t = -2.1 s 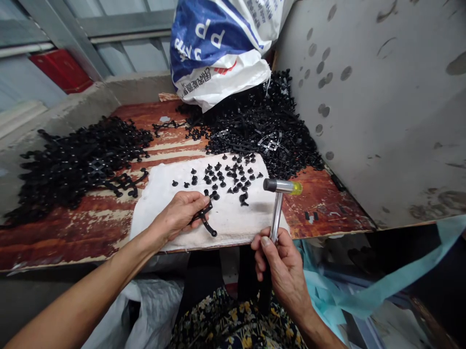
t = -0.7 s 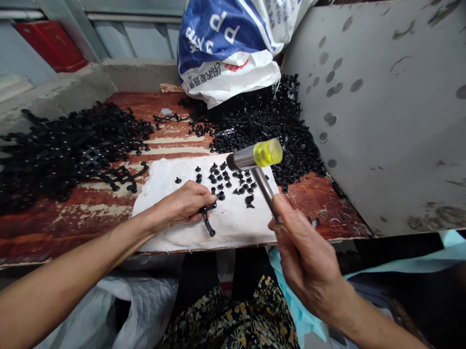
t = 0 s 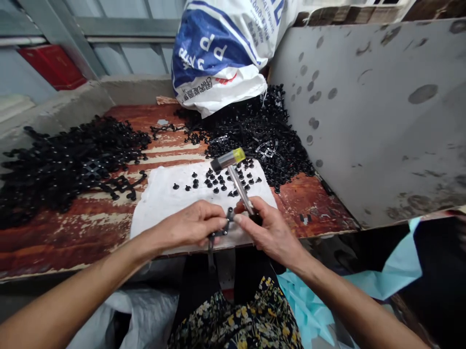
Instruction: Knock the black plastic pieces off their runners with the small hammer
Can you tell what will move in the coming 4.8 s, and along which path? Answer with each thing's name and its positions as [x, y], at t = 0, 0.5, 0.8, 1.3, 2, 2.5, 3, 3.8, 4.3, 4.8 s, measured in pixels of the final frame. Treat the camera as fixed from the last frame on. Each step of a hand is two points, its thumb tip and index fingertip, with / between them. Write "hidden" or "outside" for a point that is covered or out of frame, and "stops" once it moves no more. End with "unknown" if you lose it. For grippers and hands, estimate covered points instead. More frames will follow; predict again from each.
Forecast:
small hammer with yellow and black tips: [246, 202] [241, 199] [250, 201] [253, 202] [248, 203] [249, 192] [243, 194] [278, 203] stops
black plastic cross-linked piece: [218, 232] [210, 219] [202, 196] [203, 192] [200, 189] [202, 191] [200, 192] [220, 207] [218, 203] [219, 203]
left hand: [230, 225]/[218, 235] [227, 219]/[217, 219] [209, 195]/[201, 196] [208, 187]/[208, 190] [208, 187]/[205, 189] [210, 188]/[207, 190] [209, 189]/[205, 192] [228, 191]/[218, 200] [226, 188]/[220, 197] [224, 187]/[220, 198]
right hand: [238, 215]/[239, 214] [229, 207]/[232, 207] [245, 206]/[242, 201] [251, 205]/[245, 201] [251, 210]/[241, 195] [261, 212]/[243, 185] [261, 212]/[239, 187] [278, 205]/[273, 187] stops

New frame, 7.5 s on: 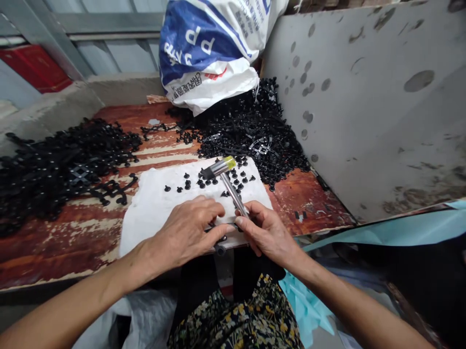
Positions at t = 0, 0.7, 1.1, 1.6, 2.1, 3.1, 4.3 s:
small hammer with yellow and black tips: [240, 208] [254, 203] [265, 201] [266, 201] [266, 201] [258, 196] [288, 193]
black plastic cross-linked piece: [220, 235] [221, 208] [219, 202] [214, 202] [215, 203] [214, 204] hidden
left hand: [229, 223]/[219, 223] [222, 204]/[211, 217] [220, 194]/[211, 206] [217, 194]/[201, 203] [217, 195]/[202, 205] [217, 196]/[201, 205] [119, 124]/[126, 141]
right hand: [236, 214]/[239, 218] [252, 209]/[250, 213] [261, 203]/[258, 208] [262, 202]/[259, 207] [262, 203]/[258, 206] [263, 210]/[245, 184] [281, 186]/[280, 185]

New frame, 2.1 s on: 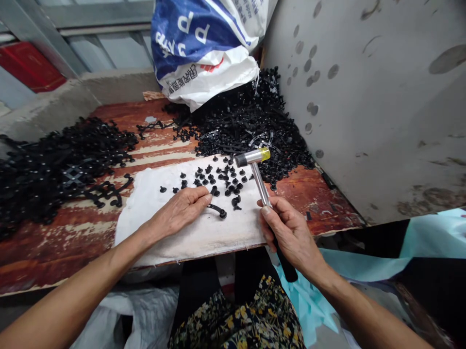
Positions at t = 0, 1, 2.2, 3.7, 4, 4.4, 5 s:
small hammer with yellow and black tips: [267, 204] [257, 198] [291, 194] [293, 196] [293, 195] stops
left hand: [213, 197]/[197, 207] [214, 198]/[197, 208] [102, 122]/[114, 140] [229, 209]/[226, 211] [225, 209]/[227, 204] [215, 192]/[215, 193] [227, 146]/[236, 146]
right hand: [262, 206]/[258, 209] [263, 213]/[242, 185] [283, 187]/[282, 184] [285, 190]/[286, 185] [283, 190]/[285, 186] [284, 189]/[285, 186] [289, 182]/[282, 182]

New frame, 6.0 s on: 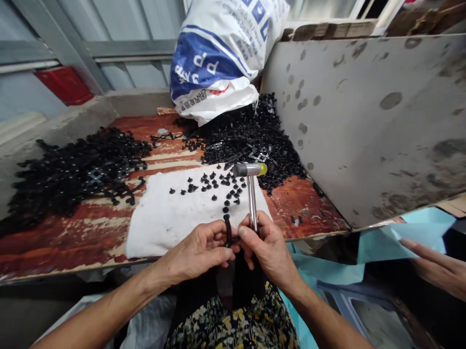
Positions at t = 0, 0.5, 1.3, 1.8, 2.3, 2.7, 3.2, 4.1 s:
small hammer with yellow and black tips: [254, 220] [262, 216] [268, 210] [268, 210] [267, 210] [243, 203] [246, 199] [257, 200]
black plastic cross-linked piece: [229, 234] [197, 211] [196, 199] [197, 199] [197, 200] [199, 196] [198, 195] [194, 197]
left hand: [245, 254]/[240, 246] [203, 207]/[200, 214] [203, 193]/[199, 200] [202, 193]/[200, 200] [201, 193]/[199, 200] [201, 194]/[197, 200] [201, 194]/[197, 202] [195, 192]/[197, 200]
right hand: [236, 221]/[242, 227] [250, 217]/[255, 228] [257, 210]/[262, 220] [257, 210]/[261, 220] [259, 212]/[259, 218] [250, 213]/[235, 192] [254, 212]/[234, 188] [257, 206]/[248, 186]

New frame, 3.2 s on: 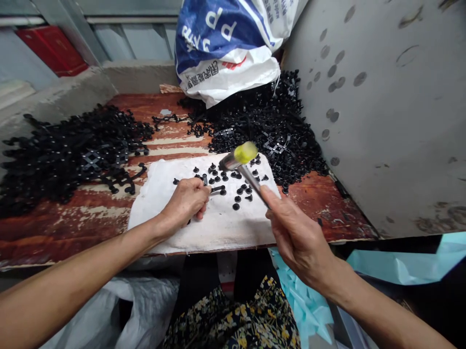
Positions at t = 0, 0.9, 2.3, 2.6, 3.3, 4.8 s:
small hammer with yellow and black tips: [267, 200] [278, 201] [281, 203] [270, 195] [245, 176] [266, 247]
black plastic cross-linked piece: [207, 189] [202, 192] [208, 190] [207, 189] [203, 189] [229, 234]
left hand: [209, 188]/[205, 197] [203, 185]/[205, 195] [206, 183]/[209, 193] [206, 183]/[204, 194] [206, 185]/[198, 195] [246, 233]/[237, 237]
right hand: [274, 216]/[255, 186] [278, 208]/[267, 183] [285, 209]/[274, 186] unknown

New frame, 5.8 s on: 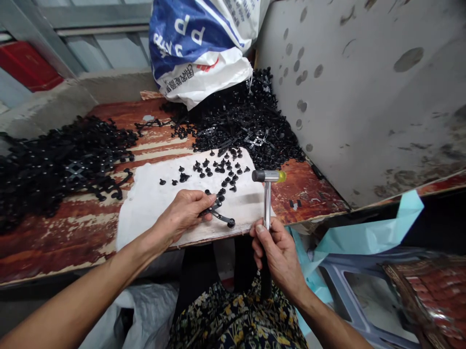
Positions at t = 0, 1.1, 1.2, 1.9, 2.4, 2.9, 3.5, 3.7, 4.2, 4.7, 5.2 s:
small hammer with yellow and black tips: [267, 223] [267, 222] [267, 222] [264, 220] [252, 207] [257, 206] [247, 210] [264, 210] [243, 208] [243, 205] [265, 202]
black plastic cross-linked piece: [216, 210] [216, 209] [216, 209] [214, 208] [211, 208] [212, 209] [213, 211] [213, 212] [229, 236] [216, 214] [210, 197]
left hand: [218, 196]/[208, 207] [215, 195]/[210, 206] [215, 195]/[210, 206] [215, 195]/[209, 208] [215, 196]/[205, 205] [216, 200]/[207, 207] [215, 203]/[206, 211] [215, 202]/[205, 212] [236, 222]/[222, 224] [228, 207]/[215, 206] [213, 186]/[210, 189]
right hand: [256, 223]/[256, 232] [257, 222]/[256, 231] [257, 221]/[256, 231] [259, 224]/[251, 223] [267, 226]/[247, 199] [269, 226]/[249, 198] [267, 228]/[247, 198] [268, 227]/[251, 197] [232, 213]/[236, 215] [232, 212]/[235, 216] [252, 206]/[255, 210]

